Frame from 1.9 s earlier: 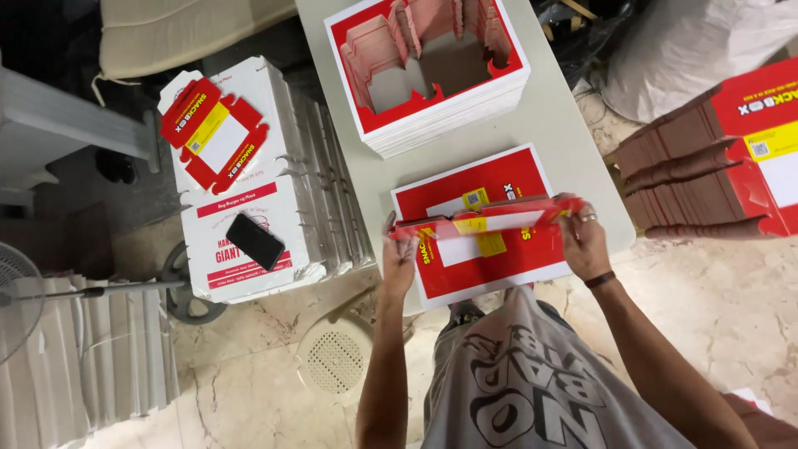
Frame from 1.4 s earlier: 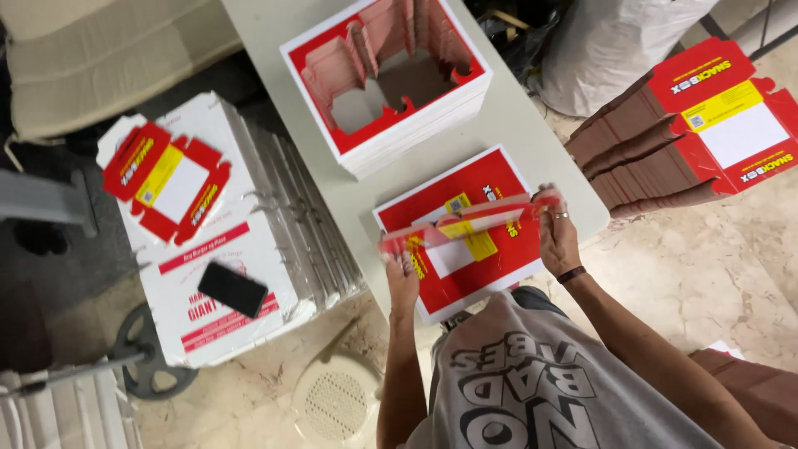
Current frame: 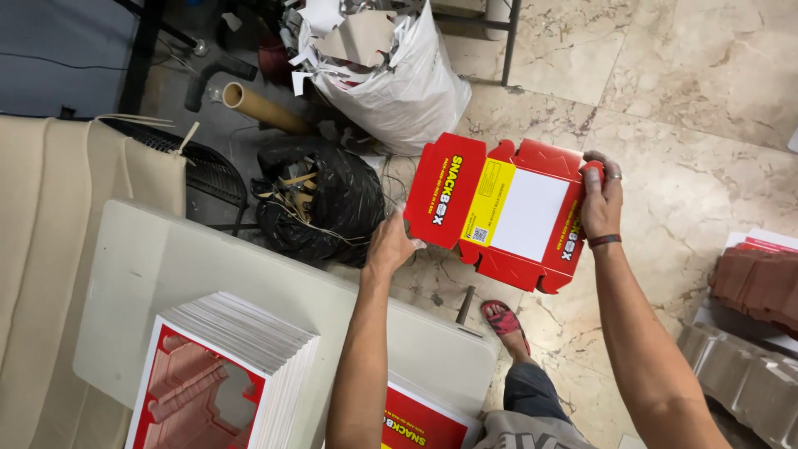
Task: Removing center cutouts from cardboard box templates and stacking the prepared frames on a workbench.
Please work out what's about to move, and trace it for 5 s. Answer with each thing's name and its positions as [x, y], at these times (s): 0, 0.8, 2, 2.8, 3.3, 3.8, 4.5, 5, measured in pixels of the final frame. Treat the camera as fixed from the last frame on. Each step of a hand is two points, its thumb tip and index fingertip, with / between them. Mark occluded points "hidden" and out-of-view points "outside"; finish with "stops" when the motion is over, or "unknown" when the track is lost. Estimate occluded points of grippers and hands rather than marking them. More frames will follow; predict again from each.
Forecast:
red Snackbox cutout bundle: [501, 212] [471, 241] stops
red Snackbox template bundle with white-edged frame: [421, 424] [421, 424] [396, 418] [402, 415] [404, 438] [411, 434] [411, 418] [401, 441]
left hand: [427, 244]/[406, 206] outside outside outside outside outside outside outside
right hand: [591, 168]/[588, 153] [445, 409]/[449, 393] [444, 406]/[452, 388] [455, 433]/[457, 411] outside outside/[459, 446] [452, 424]/[457, 398] outside/[454, 412]

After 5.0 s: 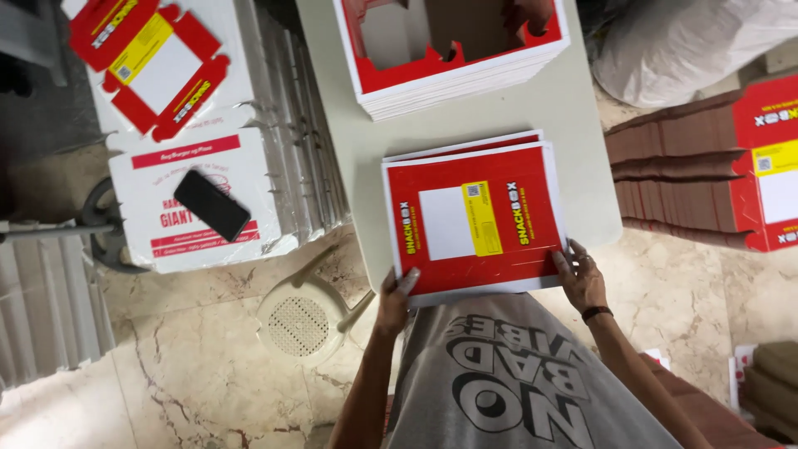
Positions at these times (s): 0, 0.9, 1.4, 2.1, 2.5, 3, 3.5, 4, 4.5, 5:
red Snackbox template bundle with white-edged frame: [474, 221] [457, 234] [466, 225] [474, 228] [471, 222] [469, 226] [499, 233] [474, 233] [481, 230] [482, 231]
left hand: [423, 266]/[419, 254] [413, 286]/[391, 264] [426, 285]/[394, 266] [413, 164]/[403, 159] [410, 164]/[400, 154] [397, 286]/[370, 272] [387, 227]/[391, 229] [415, 299]/[395, 287] [505, 268]/[495, 223] [536, 264]/[538, 209]
right hand: [553, 254]/[568, 243] [533, 263]/[537, 271] [542, 257]/[546, 257] [537, 257]/[553, 247] [542, 258]/[564, 257] [557, 259]/[567, 229] [620, 190]/[597, 205] [556, 284]/[556, 271] [544, 267]/[530, 266] [540, 277]/[540, 271]

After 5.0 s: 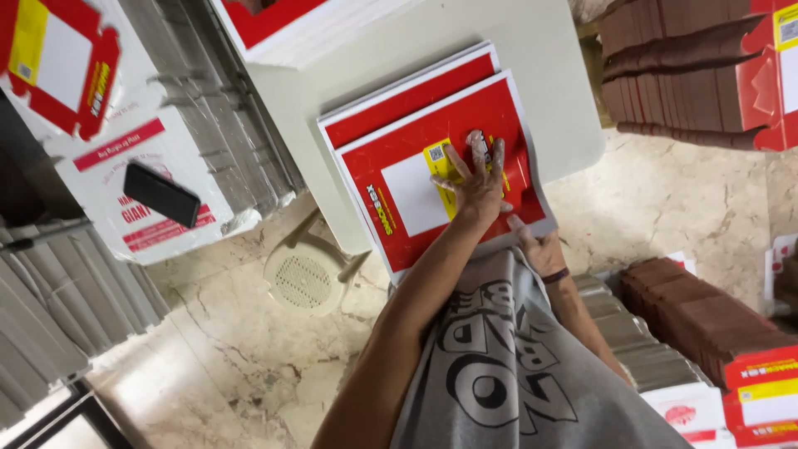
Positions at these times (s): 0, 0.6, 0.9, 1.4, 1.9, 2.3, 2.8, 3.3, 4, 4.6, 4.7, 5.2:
red Snackbox template bundle with white-edged frame: [444, 177] [450, 172] [450, 172] [447, 175] [451, 162] [461, 160] [464, 164] [467, 159] [472, 150] [471, 156] [463, 154] [478, 157]
left hand: [505, 207]/[500, 144] [493, 202]/[507, 148] [490, 204]/[502, 152] [488, 202]/[499, 147] [475, 218]/[501, 170] [485, 214]/[505, 161] [469, 209]/[497, 172] [453, 219]/[489, 180] [437, 220]/[456, 177] [405, 204]/[434, 155] [417, 184]/[436, 152] [399, 179]/[377, 151]
right hand: [513, 219]/[516, 210] [520, 139]/[529, 168] [498, 112]/[513, 132] [459, 112]/[486, 146] [545, 214]/[523, 228] [515, 208]/[514, 207] [491, 224]/[501, 219] [470, 235]/[473, 246] [453, 241]/[442, 233] [427, 265]/[433, 250] [406, 260]/[408, 253] [471, 228]/[476, 236]

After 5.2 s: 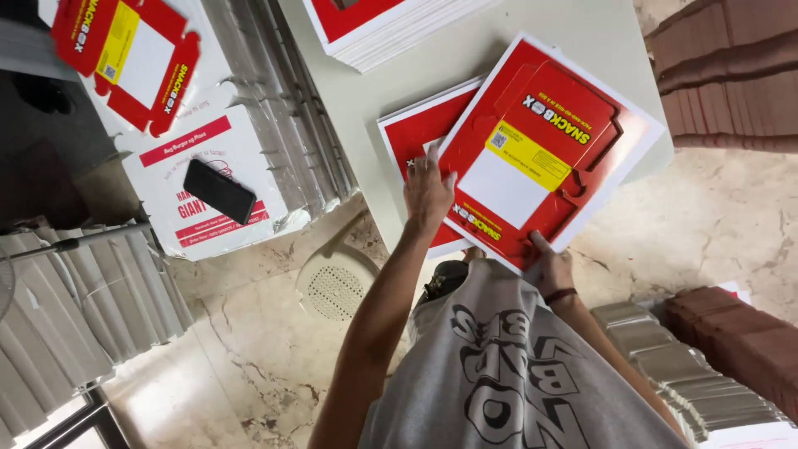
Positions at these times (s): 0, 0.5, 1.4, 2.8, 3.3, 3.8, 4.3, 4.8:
red Snackbox template bundle with white-edged frame: [539, 152] [475, 186] [488, 153] [510, 153] [519, 157] [516, 162] [510, 164] [498, 177]
left hand: [455, 174]/[434, 144] [490, 264]/[494, 268] [548, 202]/[571, 145] [533, 208]/[540, 152] [516, 218]/[527, 153] [465, 157]/[452, 111] [431, 149]/[431, 112] [395, 197]/[381, 161]
right hand: [527, 226]/[529, 237] [568, 142]/[583, 125] [570, 203]/[593, 228] [546, 212]/[540, 244] [530, 216]/[519, 235] [615, 219]/[586, 233] [603, 191]/[615, 181] [602, 192]/[610, 169]

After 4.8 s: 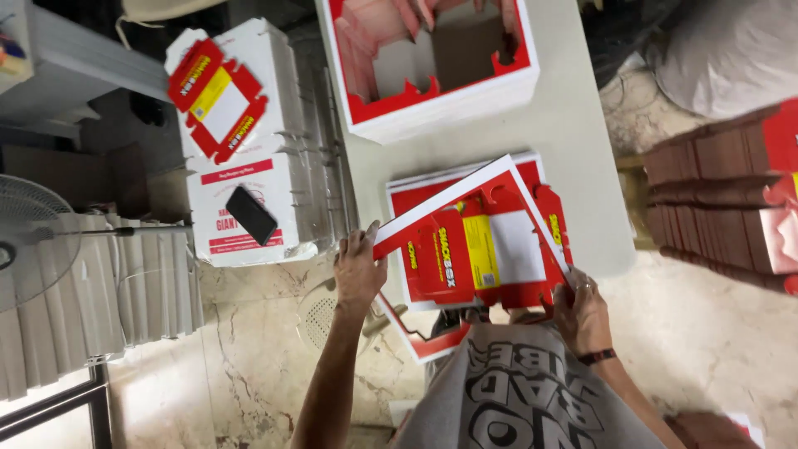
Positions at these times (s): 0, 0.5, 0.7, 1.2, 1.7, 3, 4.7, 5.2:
red Snackbox template bundle with white-edged frame: [471, 256] [417, 35] [417, 0] [431, 39] [420, 40] stops
red Snackbox cutout bundle: [489, 252] [489, 252] [489, 252] [489, 252] [489, 252] [509, 242] outside outside
red Snackbox template sheet bundle: [430, 206] [430, 206] [430, 206] [430, 206] [430, 206] [430, 206] [520, 205] [461, 226]
left hand: [383, 255]/[376, 224] [307, 15]/outside outside [354, 12]/outside [411, 219]/[385, 207] [431, 231]/[425, 207] [590, 204]/[584, 160] [414, 272]/[393, 257]
right hand: [559, 286]/[570, 268] [535, 78]/[554, 61] [540, 31]/[563, 15] [537, 57]/[554, 62] [568, 224]/[588, 215] [595, 277]/[597, 268] outside [540, 268]/[551, 267]

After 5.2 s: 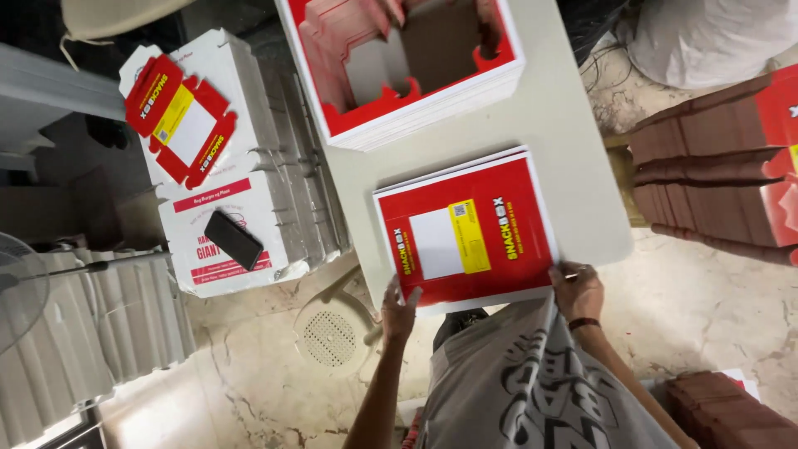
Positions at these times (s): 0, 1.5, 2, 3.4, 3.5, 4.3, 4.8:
red Snackbox template sheet bundle: [466, 234] [465, 259] [467, 231] [485, 254] [485, 250] [485, 244] [487, 236]
left hand: [423, 289]/[397, 274] [370, 322]/[366, 302] [307, 263]/[349, 257] [531, 286]/[537, 231] [529, 281]/[537, 224] [519, 270]/[531, 224] [503, 281]/[532, 244]
right hand: [552, 268]/[562, 265] [551, 271]/[542, 276] [579, 218]/[569, 232] [567, 275]/[570, 288] [550, 261]/[558, 278] [509, 185]/[526, 209] [624, 264]/[604, 272]

